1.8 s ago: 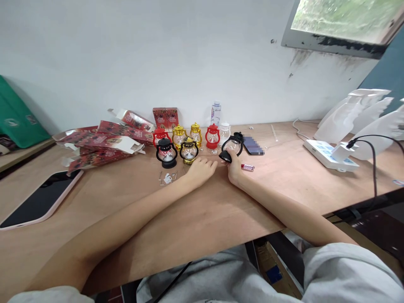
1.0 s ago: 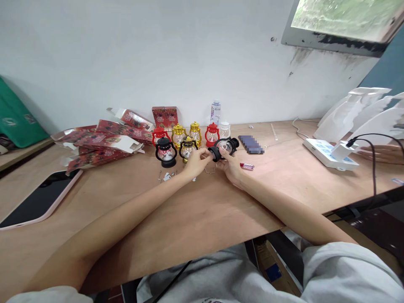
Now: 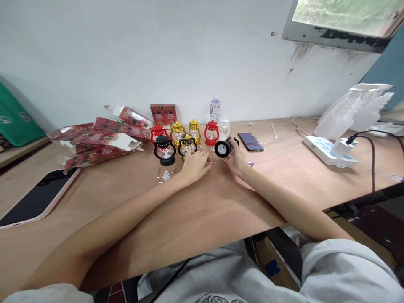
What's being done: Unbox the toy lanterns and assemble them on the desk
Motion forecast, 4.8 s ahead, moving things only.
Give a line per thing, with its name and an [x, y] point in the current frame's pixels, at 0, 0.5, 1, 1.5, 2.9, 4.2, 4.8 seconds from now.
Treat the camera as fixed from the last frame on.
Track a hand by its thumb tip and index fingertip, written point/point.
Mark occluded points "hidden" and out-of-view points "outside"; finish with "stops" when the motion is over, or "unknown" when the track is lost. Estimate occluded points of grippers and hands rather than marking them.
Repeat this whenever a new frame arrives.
left hand: [209, 162]/[208, 164] [217, 156]/[219, 154] [211, 151]/[215, 152] [215, 152]/[214, 148] [216, 155]/[212, 161] [215, 159]/[209, 164] [213, 159]/[208, 164]

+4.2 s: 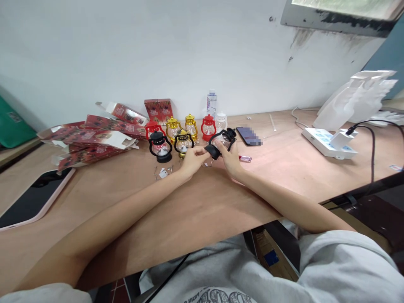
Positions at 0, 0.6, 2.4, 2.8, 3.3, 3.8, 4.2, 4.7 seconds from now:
black toy lantern: [221, 143] [221, 143] [224, 142] [223, 142] [206, 158] [167, 173] [171, 173] [179, 178]
left hand: [211, 154]/[206, 160] [210, 155]/[205, 160] [204, 151]/[203, 155] [207, 160]/[206, 162] [209, 159]/[212, 144] [173, 173]/[173, 166] [175, 173]/[174, 167] [181, 176]/[181, 171]
right hand: [218, 141]/[221, 136] [218, 141]/[223, 136] [225, 134]/[226, 137] [228, 132]/[223, 138] [211, 140]/[202, 150] unknown

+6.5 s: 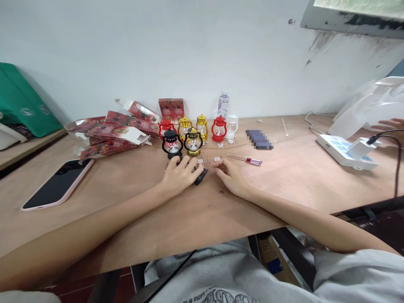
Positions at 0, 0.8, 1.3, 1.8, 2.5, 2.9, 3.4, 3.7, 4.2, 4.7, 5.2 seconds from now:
black toy lantern: [197, 174] [177, 171] [174, 176] [176, 180] [187, 155] [224, 119] [219, 128] [217, 132] [212, 144] stops
left hand: [195, 165]/[198, 165] [181, 164]/[183, 159] [177, 171]/[180, 166] [177, 172]/[181, 168] [186, 151]/[190, 145] [230, 126]/[229, 132] unknown
right hand: [217, 168]/[215, 169] [197, 187]/[200, 181] [197, 186]/[205, 186] [203, 184]/[212, 186] [207, 185]/[216, 187] [204, 154]/[207, 159] [200, 156]/[205, 158] [200, 160]/[204, 161] [214, 141]/[215, 150] [216, 127]/[217, 129] [223, 165]/[224, 166]

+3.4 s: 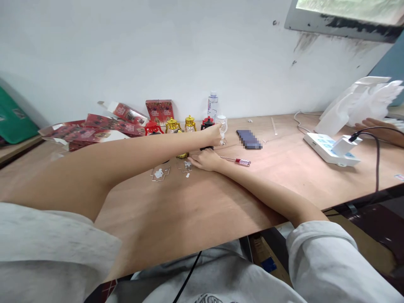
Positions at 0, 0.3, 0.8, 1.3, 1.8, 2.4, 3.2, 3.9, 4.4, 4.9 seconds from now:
black toy lantern: [207, 129] [205, 134] [199, 145] stops
red printed lantern box: [166, 110] [166, 110] [166, 110] [166, 110] [166, 110] [166, 110] [165, 112] [166, 113] [163, 108] [171, 147]
right hand: [188, 159]/[195, 160] [189, 163]/[194, 163] [202, 144]/[204, 152] [203, 129]/[205, 131] [212, 167]/[213, 168] [204, 164]/[204, 164] [168, 109]/[160, 94] [166, 118]/[163, 100] [166, 116]/[162, 98] [185, 151]/[191, 132]

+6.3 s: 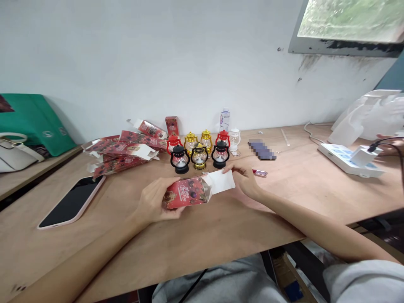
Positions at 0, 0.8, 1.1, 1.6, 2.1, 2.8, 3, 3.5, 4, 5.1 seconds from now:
red printed lantern box: [188, 192] [189, 191] [188, 186] [191, 186] [193, 185] [191, 178] [192, 178] [183, 176] [186, 184] [202, 193]
white toy lantern: hidden hidden hidden hidden hidden hidden hidden [231, 159] [244, 162] [246, 162]
red-handled screwdriver: [258, 173] [270, 176] [263, 173] stops
left hand: [180, 202]/[181, 180] [184, 201]/[181, 179] [184, 195]/[182, 176] [185, 197]/[185, 182] [187, 198]/[190, 192] [183, 192]/[187, 187] [186, 192]/[188, 185] [179, 187]/[178, 176] [182, 193]/[176, 170] [184, 207]/[173, 190]
right hand: [233, 176]/[225, 175] [245, 156]/[241, 153] [220, 191]/[211, 189] [212, 189]/[214, 192] [211, 189]/[212, 196] [221, 173]/[221, 175] [223, 170]/[222, 172] [248, 149]/[249, 151] [249, 149]/[249, 151] [215, 193]/[220, 175]

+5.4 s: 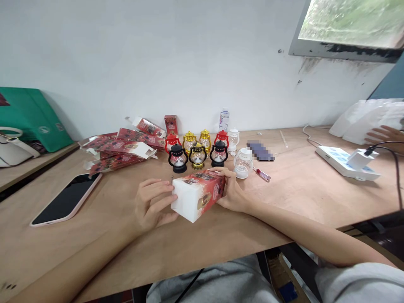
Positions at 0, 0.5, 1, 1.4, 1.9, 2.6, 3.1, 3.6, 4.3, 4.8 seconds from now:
red printed lantern box: [199, 194] [203, 185] [200, 186] [200, 186] [200, 191] [199, 187] [199, 190] [200, 187] [202, 191] [200, 196]
left hand: [180, 208]/[177, 199] [177, 192]/[176, 186] [176, 194]/[168, 184] [175, 195]/[174, 184] [184, 213]/[179, 188] [185, 203]/[178, 194] [186, 207]/[178, 204] unknown
right hand: [209, 196]/[217, 177] [221, 186]/[222, 174] [222, 187]/[218, 177] [220, 186]/[218, 173] [218, 189]/[217, 172] [224, 184]/[214, 171] [225, 183]/[212, 170] [227, 183]/[216, 169] [212, 216]/[216, 189] [214, 210]/[214, 186]

